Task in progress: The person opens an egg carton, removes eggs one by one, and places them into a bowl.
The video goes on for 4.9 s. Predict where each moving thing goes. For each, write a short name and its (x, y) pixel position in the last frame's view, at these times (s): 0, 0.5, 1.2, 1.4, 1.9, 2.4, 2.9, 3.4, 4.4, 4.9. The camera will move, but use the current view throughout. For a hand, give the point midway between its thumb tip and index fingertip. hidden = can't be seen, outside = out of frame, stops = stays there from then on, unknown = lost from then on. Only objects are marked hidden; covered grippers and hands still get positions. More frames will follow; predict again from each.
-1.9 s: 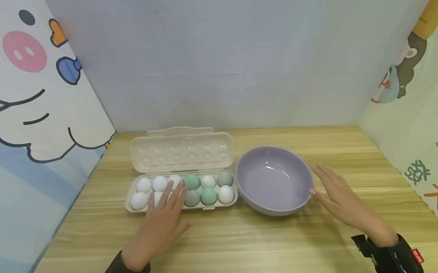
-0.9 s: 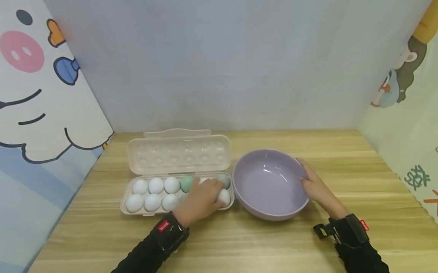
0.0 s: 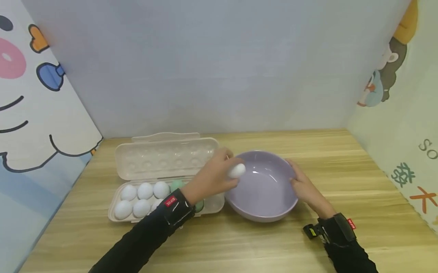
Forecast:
white egg: (237, 171) (255, 176) (256, 184) (252, 188) stops
grey-green egg: (214, 185) (214, 185) (214, 185) (214, 185) (214, 185) (215, 186) (211, 179) (234, 172) (261, 179) (259, 178)
left hand: (236, 171) (253, 175) (252, 180) (245, 165) (214, 180) (215, 180) (210, 177) (232, 172) (256, 176) (252, 167)

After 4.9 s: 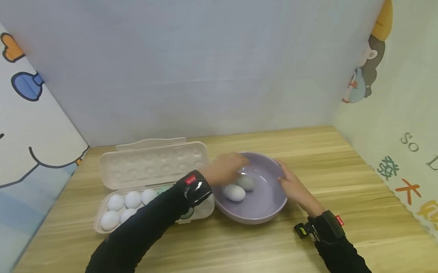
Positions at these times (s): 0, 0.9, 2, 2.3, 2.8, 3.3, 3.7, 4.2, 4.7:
white egg: hidden (188, 192) (226, 189) (241, 195) (241, 203) (239, 203) stops
left hand: (241, 169) (185, 190) (222, 187) (237, 192) (238, 200) (236, 197) (200, 185) (185, 205) (186, 203)

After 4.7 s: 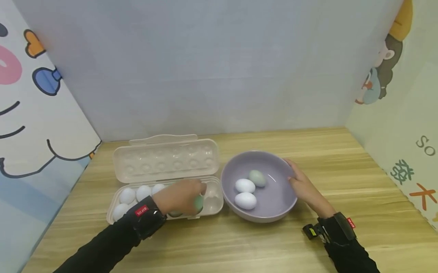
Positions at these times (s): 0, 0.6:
mint green egg: (198, 202) (224, 181)
left hand: (196, 199) (220, 182)

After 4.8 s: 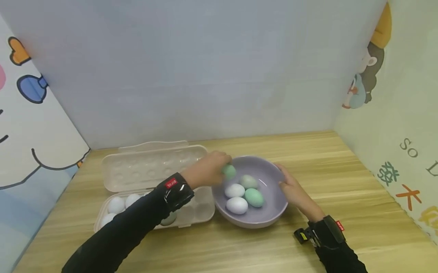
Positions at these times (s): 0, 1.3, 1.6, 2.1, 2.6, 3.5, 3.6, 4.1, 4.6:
mint green egg: (229, 172) (232, 184) stops
grey-green egg: (168, 218) (168, 218) (168, 218) (169, 213) (169, 212) (216, 175) (224, 176) (240, 173) (243, 178)
left hand: (223, 170) (229, 174) (198, 173) (171, 213) (172, 211) (217, 173) (225, 174) (236, 172) (241, 176)

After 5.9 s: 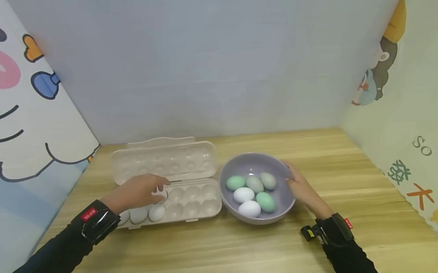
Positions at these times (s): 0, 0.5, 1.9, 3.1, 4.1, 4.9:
white egg: (157, 212) (157, 212) (222, 180) (241, 199) (237, 199) (237, 199)
white egg: (160, 194) (160, 194) (160, 194) (160, 194) (159, 196) (172, 189)
left hand: (168, 189) (158, 210) (221, 181) (238, 193) (162, 194) (174, 185)

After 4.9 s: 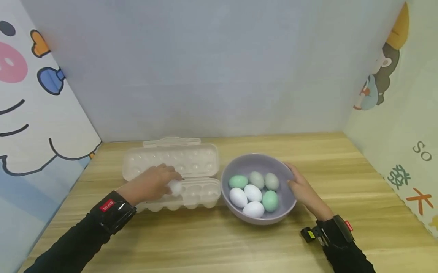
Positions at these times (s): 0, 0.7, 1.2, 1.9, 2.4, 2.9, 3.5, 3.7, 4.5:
white egg: (174, 187) (185, 177) (234, 163) (248, 170) (248, 175) (244, 175) stops
left hand: (176, 183) (186, 174) (230, 163) (242, 169) (242, 172) (214, 157) (140, 186) (141, 185) unknown

